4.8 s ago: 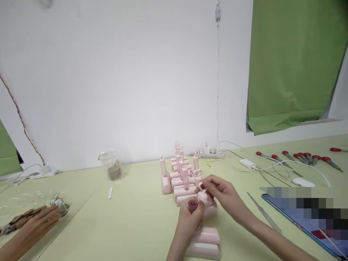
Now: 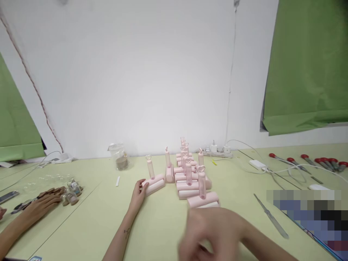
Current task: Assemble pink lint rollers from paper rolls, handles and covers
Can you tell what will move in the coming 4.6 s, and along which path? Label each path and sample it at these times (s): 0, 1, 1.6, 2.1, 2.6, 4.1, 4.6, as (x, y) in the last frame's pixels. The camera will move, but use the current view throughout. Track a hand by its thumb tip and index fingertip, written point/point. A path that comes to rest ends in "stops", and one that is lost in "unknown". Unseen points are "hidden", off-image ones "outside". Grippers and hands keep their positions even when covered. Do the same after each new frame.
pink lint roller frame: (154, 181) (151, 180) (149, 178) (153, 178) (153, 177) (192, 186) (185, 209)
white paper roll: (156, 187) (153, 185) (150, 183) (155, 182) (155, 182) (187, 194) (183, 219)
translucent pink handle: (151, 169) (149, 168) (148, 167) (151, 167) (151, 167) (207, 178) (197, 193)
pink cap with heart loop: (148, 158) (148, 158) (146, 157) (149, 157) (150, 157) (222, 167) (206, 178)
clear pink roller cover: hidden hidden hidden hidden hidden (165, 199) (146, 194)
left hand: (149, 183)/(147, 181) (148, 183)/(144, 180) (143, 183)/(139, 177) (149, 187)/(143, 181) (150, 188)/(143, 181) (156, 208)/(149, 184) (148, 200)/(140, 186)

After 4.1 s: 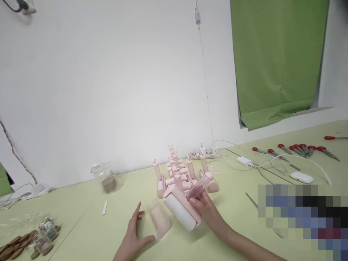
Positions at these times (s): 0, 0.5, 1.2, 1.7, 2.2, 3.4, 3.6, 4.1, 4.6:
pink lint roller frame: (184, 201) (180, 229) (167, 251) (151, 260) outside (159, 229) (161, 221) outside (155, 250)
white paper roll: (179, 212) (179, 243) (162, 247) (145, 226) (145, 232) (149, 241) (149, 236) (146, 229) (148, 241)
translucent pink handle: (198, 188) (190, 207) (180, 236) (168, 219) (165, 219) (181, 236) (185, 239) (179, 248) (177, 248)
pink cap with heart loop: (210, 174) (197, 188) (187, 230) (174, 211) (165, 214) (185, 240) hidden hidden hidden
clear pink roller cover: (159, 220) (138, 219) (136, 211) stops
slim metal file: (254, 204) (254, 204) (254, 204) (255, 204) (175, 215) hidden hidden (230, 182) (232, 183)
left hand: (150, 234)/(140, 205) (141, 226)/(130, 209) (153, 219)/(144, 195) (173, 222)/(176, 222) (170, 221)/(167, 223) (186, 251)/(183, 260) (185, 247)/(184, 247) (179, 235)/(179, 218) (161, 230)/(152, 225)
right hand: (191, 196)/(189, 191) (184, 222)/(181, 213) (184, 242)/(172, 235) (251, 205)/(257, 208) (184, 215)/(181, 217) (185, 242)/(194, 246) (199, 195)/(205, 203) (230, 182)/(234, 183) (234, 186)/(234, 180)

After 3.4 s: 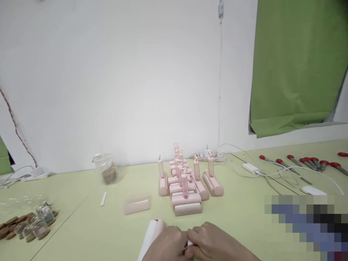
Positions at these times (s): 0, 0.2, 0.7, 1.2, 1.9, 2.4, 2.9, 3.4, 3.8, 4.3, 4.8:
pink lint roller frame: (159, 228) (162, 220) outside (153, 249) (158, 229) (157, 227) (177, 238) (181, 247) (184, 246) (179, 235) (175, 235)
white paper roll: (148, 239) (149, 234) (148, 227) (147, 239) (150, 225) (150, 223) (168, 238) (171, 251) (174, 249) (170, 238) (168, 235)
translucent pink handle: (183, 239) (186, 242) (182, 254) (177, 251) (176, 225) (174, 221) (192, 225) (201, 235) (201, 230) (232, 182) (244, 198)
pink cap with heart loop: (189, 244) hidden hidden hidden hidden (238, 186) stops
slim metal file: hidden hidden (236, 189) (239, 190) (238, 183) (236, 162) (187, 205) (200, 212) (198, 210) (239, 172) (239, 188)
left hand: (187, 254)/outside (186, 250)/(185, 250) (182, 238)/(182, 219) (161, 229)/(151, 222) (164, 209)/(158, 209) (163, 208)/(160, 210) (170, 219)/(175, 215) (169, 233)/(189, 224) (166, 224)/(193, 228) (166, 214)/(180, 218) (175, 214)/(172, 214)
right hand: (188, 245)/(197, 250) (205, 198)/(211, 207) (236, 188)/(240, 189) (240, 192)/(240, 187) (237, 181)/(237, 178) (225, 171)/(236, 171) (185, 210)/(188, 219) (191, 219)/(197, 230) (194, 217)/(198, 230) (225, 180)/(229, 178) (239, 193)/(241, 188)

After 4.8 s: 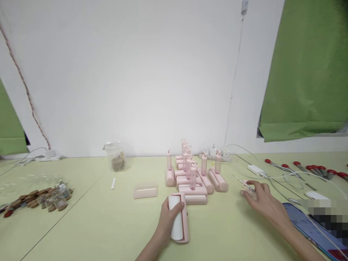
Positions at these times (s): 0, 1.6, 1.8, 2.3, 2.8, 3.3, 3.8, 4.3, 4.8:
pink lint roller frame: (184, 217) (178, 212) (186, 228) (199, 233) (240, 197) (254, 201) stops
white paper roll: (176, 217) (170, 210) (177, 223) (188, 231) (173, 215) (153, 202) (134, 200) (147, 194) (164, 202)
translucent pink handle: (249, 193) (244, 182) stops
slim metal file: (244, 184) (194, 198) (193, 198) (197, 200) (256, 185) (184, 260) (155, 177) (169, 200) (179, 194)
round pink end plug: hidden hidden hidden hidden outside outside (154, 184) hidden hidden
left hand: (183, 201)/(179, 201) (175, 197)/(171, 196) (187, 210)/(181, 205) (195, 216)/(189, 212) (169, 193)/(177, 200) (147, 185)/(156, 187) (135, 183)/(137, 184) (154, 192)/(150, 186) (170, 204)/(170, 196)
right hand: (244, 189)/(245, 185) (191, 201)/(188, 197) (188, 206)/(187, 200) (199, 213)/(202, 213) (247, 182)/(255, 190) outside/(182, 256) (153, 183)/(153, 183) (171, 200)/(174, 208) (173, 201)/(170, 196)

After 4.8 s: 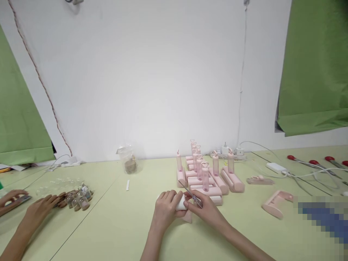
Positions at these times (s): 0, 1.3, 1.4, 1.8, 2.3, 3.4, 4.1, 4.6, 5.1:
white paper roll: (177, 202) (183, 209) (182, 209) (159, 182) (157, 182) stops
clear pink roller cover: (186, 216) (190, 215) (191, 215) (172, 200) (157, 188) stops
slim metal file: (192, 195) (212, 194) (211, 197) (229, 186) (224, 189) (217, 204) (222, 228) (245, 186) (270, 179)
pink lint roller frame: (207, 191) (207, 191) (207, 191) (207, 191) (205, 198) (183, 202) (185, 208) (187, 198) (185, 212)
white paper roll: (214, 200) (214, 200) (214, 200) (214, 200) (219, 202) (184, 203) (180, 205) (183, 200) (188, 227)
translucent pink handle: (206, 179) (206, 179) (206, 179) (206, 179) (204, 184) (210, 206) (211, 224) (204, 204) (184, 192)
pink cap with heart loop: (205, 166) (205, 166) (205, 166) (205, 166) (203, 169) (224, 206) (222, 227) (251, 190) hidden
clear pink roller cover: hidden hidden hidden hidden (211, 208) (175, 208) (173, 210) (177, 205) (189, 227)
left hand: (183, 205)/(183, 196) (185, 216)/(191, 205) (188, 218)/(192, 204) (165, 186)/(162, 176) (203, 213)/(203, 192) (216, 218)/(214, 208) (214, 231)/(207, 231) (209, 209)/(204, 214) (188, 199)/(184, 183)
right hand: (186, 201)/(183, 196) (208, 198)/(205, 199) (206, 200)/(204, 203) (223, 185)/(217, 185) (221, 193)/(216, 197) (213, 202)/(210, 204) (214, 226)/(217, 230) (237, 190)/(244, 196) (259, 181)/(274, 183)

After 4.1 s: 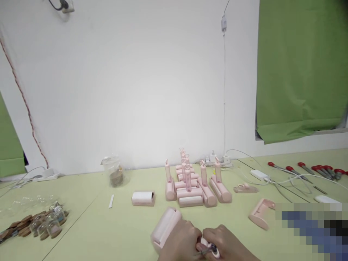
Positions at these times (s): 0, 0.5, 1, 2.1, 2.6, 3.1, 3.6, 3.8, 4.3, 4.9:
slim metal file: (211, 248) (232, 198) (254, 188) (222, 210) (213, 212) (241, 184) (238, 187) (240, 179) (194, 222) (203, 229)
pink lint roller frame: (173, 226) (174, 215) (172, 231) (187, 207) (190, 217) (191, 233) (190, 234) (193, 234) (185, 210) (190, 215)
white paper roll: (164, 227) (166, 221) (175, 245) hidden (180, 217) (181, 230) (180, 232) (183, 233) (178, 221) (183, 226)
translucent pink handle: (200, 245) (190, 223) (170, 210) (217, 203) (216, 210) (244, 184) (244, 193) stops
pink cap with heart loop: (210, 247) (237, 203) hidden (235, 211) stops
clear pink roller cover: (160, 230) (162, 226) outside (171, 225) (172, 219) stops
left hand: (203, 252)/(197, 252) (198, 226)/(192, 233) (176, 216)/(172, 197) (162, 231)/(151, 206) (190, 212)/(190, 215) (190, 226)/(187, 229) (188, 223)/(189, 232) (193, 225)/(189, 224) (187, 221)/(182, 221) (189, 226)/(186, 219)
right hand: (203, 246)/(206, 251) (224, 202)/(232, 208) (245, 191)/(258, 193) (205, 201)/(200, 195) (199, 210)/(197, 209) (227, 181)/(228, 180) (248, 193)/(244, 189) (236, 180)/(236, 182) (195, 227)/(210, 245) (197, 224)/(212, 244)

